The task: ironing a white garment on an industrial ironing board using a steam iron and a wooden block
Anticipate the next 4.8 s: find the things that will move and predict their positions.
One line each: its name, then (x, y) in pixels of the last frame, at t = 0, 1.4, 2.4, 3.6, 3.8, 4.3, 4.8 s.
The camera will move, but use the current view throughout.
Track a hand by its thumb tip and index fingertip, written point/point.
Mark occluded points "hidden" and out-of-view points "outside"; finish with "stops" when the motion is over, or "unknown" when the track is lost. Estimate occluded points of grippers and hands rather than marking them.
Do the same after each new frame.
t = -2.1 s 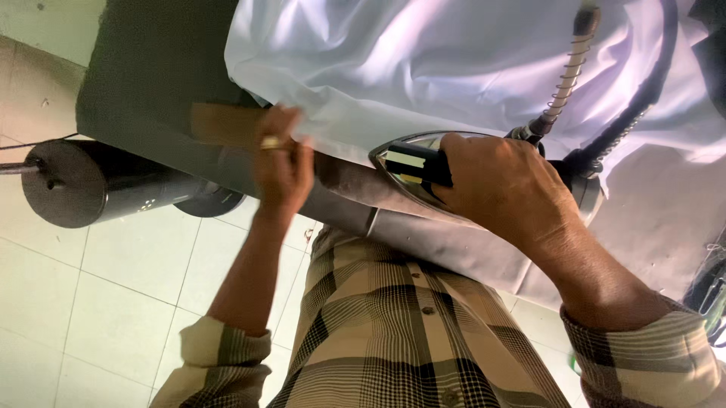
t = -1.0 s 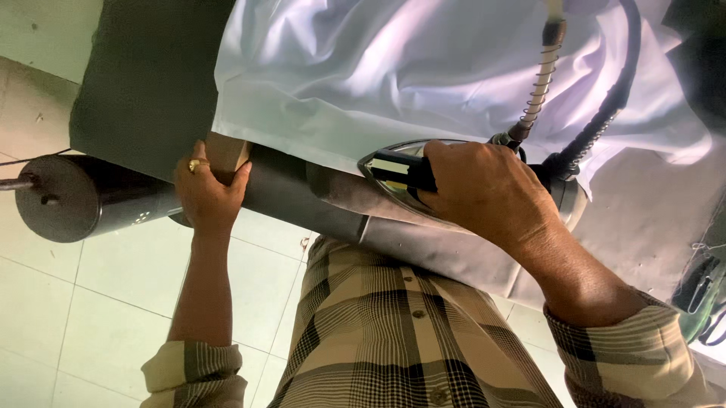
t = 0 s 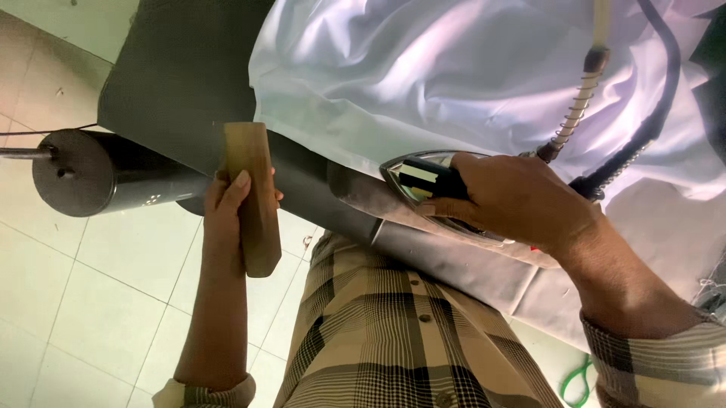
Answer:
steam iron with black handle: (482, 198) (474, 193) (474, 192) (480, 197) (483, 202) (529, 222) (540, 231)
wooden block: (253, 198) (206, 86) (232, 103) stops
left hand: (248, 171)/(269, 167) (280, 80)/(262, 51) (348, 133)/(347, 102) (357, 132)/(377, 105) (369, 150)/(380, 115) (388, 158)/(385, 115) (387, 156)/(387, 118)
right hand: (422, 206)/(464, 192) (427, 200)/(465, 189) (428, 200)/(464, 189) (426, 202)/(464, 188) (431, 216)/(467, 193) (492, 225)/(529, 221) (507, 240)/(548, 234)

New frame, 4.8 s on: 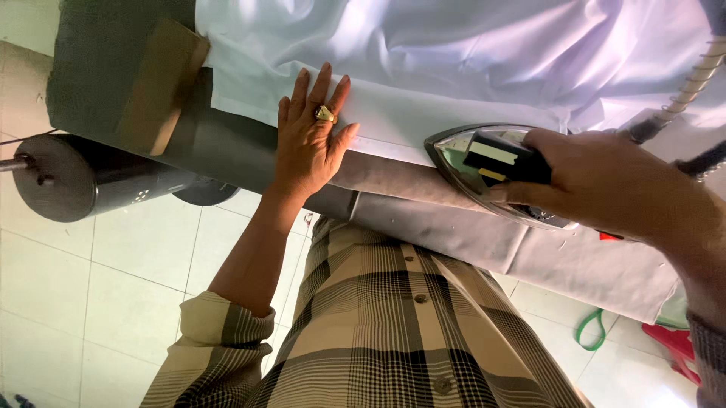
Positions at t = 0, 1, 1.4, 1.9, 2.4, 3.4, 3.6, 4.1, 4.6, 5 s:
steam iron with black handle: (531, 178) (547, 175) (563, 177) (499, 165) (446, 157) (466, 159) (466, 158) (486, 164) (510, 184) (545, 204)
wooden block: (162, 87) (162, 87) (162, 87) (162, 87) (162, 87) (168, 87) (215, 106) (356, 111) (344, 138) (392, 146)
left hand: (355, 125)/(346, 81) (357, 126)/(349, 87) (357, 126)/(348, 86) (359, 128)/(349, 90) (332, 129)/(335, 98) (190, 74)/(141, 41) (213, 89)/(217, 88) (356, 145)/(355, 89) (356, 174)/(381, 139) (400, 182)/(430, 147)
right hand: (496, 194)/(539, 179) (533, 140)/(571, 152) (546, 154)/(577, 165) (461, 176)/(493, 173) (402, 168)/(448, 162) (422, 171)/(469, 158) (419, 171)/(464, 161) (429, 172)/(474, 171) (464, 167)/(510, 182) (518, 168)/(551, 191)

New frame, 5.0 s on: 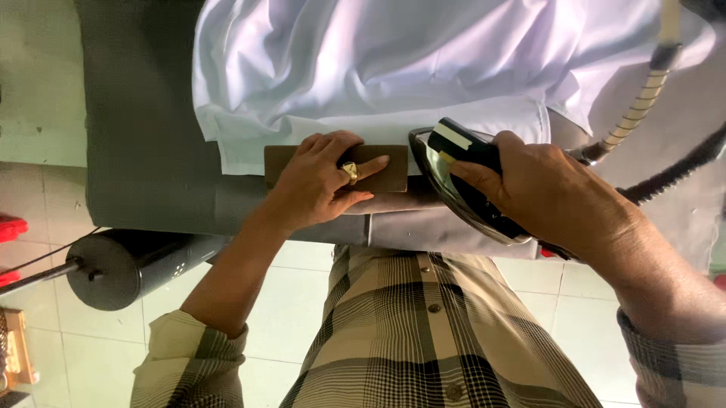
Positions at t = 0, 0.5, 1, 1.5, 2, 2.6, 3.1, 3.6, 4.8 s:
steam iron with black handle: (493, 190) (544, 212) (567, 232) (612, 233) (498, 161) (538, 163) (579, 167) (606, 185) (642, 242)
wooden block: (336, 169) (380, 164) (410, 159) (428, 158) (330, 175) (342, 169) (403, 158) (442, 156) (510, 150)
left hand: (370, 197)/(386, 159) (409, 190)/(431, 154) (432, 186)/(456, 151) (449, 184)/(472, 149) (359, 195)/(366, 165) (371, 193)/(382, 159) (428, 186)/(447, 154) (465, 187)/(488, 146) (531, 179)/(561, 138)
right hand: (454, 163)/(501, 177) (520, 181)/(560, 203) (542, 215)/(575, 228) (615, 204)/(627, 237) (430, 156)/(474, 166) (500, 134)/(549, 147) (558, 111)/(596, 141) (605, 144)/(636, 165) (676, 243)/(671, 213)

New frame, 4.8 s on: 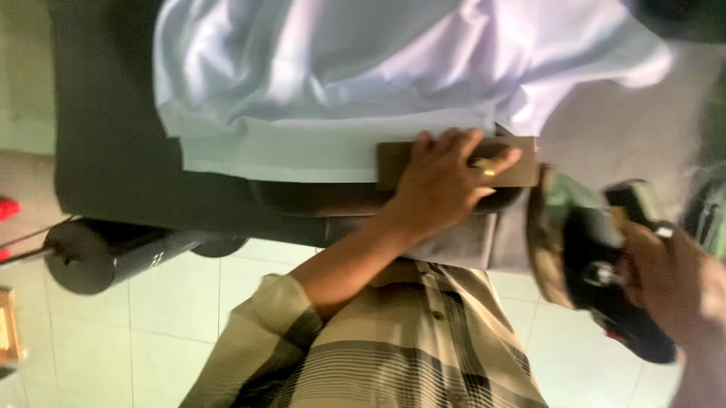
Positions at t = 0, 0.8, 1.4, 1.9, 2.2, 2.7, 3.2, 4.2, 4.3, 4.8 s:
steam iron with black handle: (596, 258) (472, 178) (393, 178) (353, 187) (344, 184) (331, 180) (310, 180) (295, 179) stops
wooden block: (457, 163) (289, 179) (262, 178) (139, 138) (127, 149) stops
left hand: (486, 192)/(513, 152) (325, 192)/(321, 158) (288, 187)/(272, 151) (148, 147)/(122, 124) (270, 183)/(240, 148) (259, 168)/(239, 141) (248, 170)/(226, 139) (191, 165)/(208, 120) (200, 167)/(213, 122) (208, 165)/(220, 121)
right hand: (627, 262)/(624, 231) (451, 182)/(491, 175) (355, 192)/(401, 175) (326, 205)/(358, 201) (328, 204)/(352, 190) (302, 202)/(338, 183) (272, 198)/(319, 179) (244, 194)/(298, 179) stops

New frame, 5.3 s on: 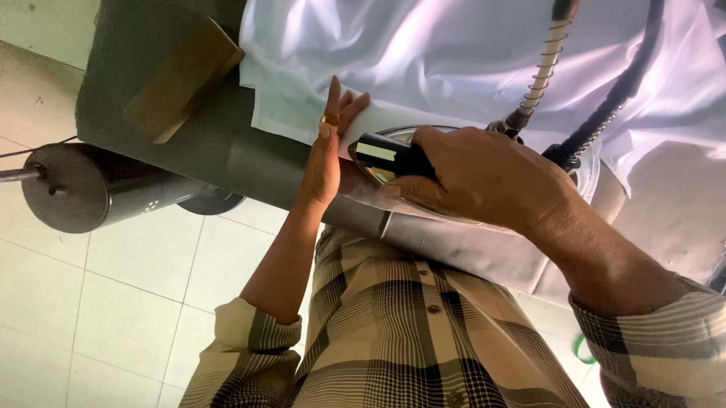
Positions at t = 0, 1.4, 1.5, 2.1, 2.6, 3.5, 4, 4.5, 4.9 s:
steam iron with black handle: (447, 172) (452, 172) (452, 172) (452, 172) (449, 169) (513, 175) (535, 182) stops
left hand: (323, 127)/(334, 81) (321, 124)/(336, 80) (321, 125)/(338, 82) (325, 124)/(365, 96) (327, 123)/(344, 79) (388, 147)/(366, 93) (395, 149)/(377, 100) stops
right hand: (385, 185)/(429, 169) (392, 182)/(440, 172) (386, 184)/(438, 172) (390, 184)/(438, 173) (402, 189)/(426, 167) (469, 162)/(497, 152) (503, 160)/(542, 163) stops

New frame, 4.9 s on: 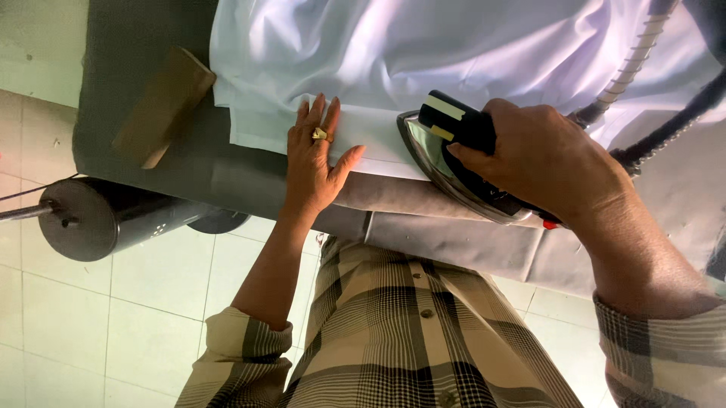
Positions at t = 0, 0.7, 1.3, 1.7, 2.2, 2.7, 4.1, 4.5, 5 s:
steam iron with black handle: (485, 167) (486, 167) (486, 167) (485, 167) (477, 175) (475, 177) (474, 177) (474, 177) (469, 171)
left hand: (360, 148)/(335, 105) (359, 147)/(337, 106) (354, 145)/(335, 107) (401, 185)/(382, 121) (357, 166)/(353, 112) (369, 171)/(360, 119) (371, 168)/(361, 120) (372, 169)/(362, 121) (377, 163)/(362, 122)
right hand: (454, 148)/(496, 142) (456, 148)/(494, 141) (457, 148)/(496, 142) (455, 149)/(494, 139) (430, 191)/(471, 184) (427, 197)/(472, 182) (431, 191)/(471, 181) (435, 192)/(472, 179) (436, 163)/(478, 149)

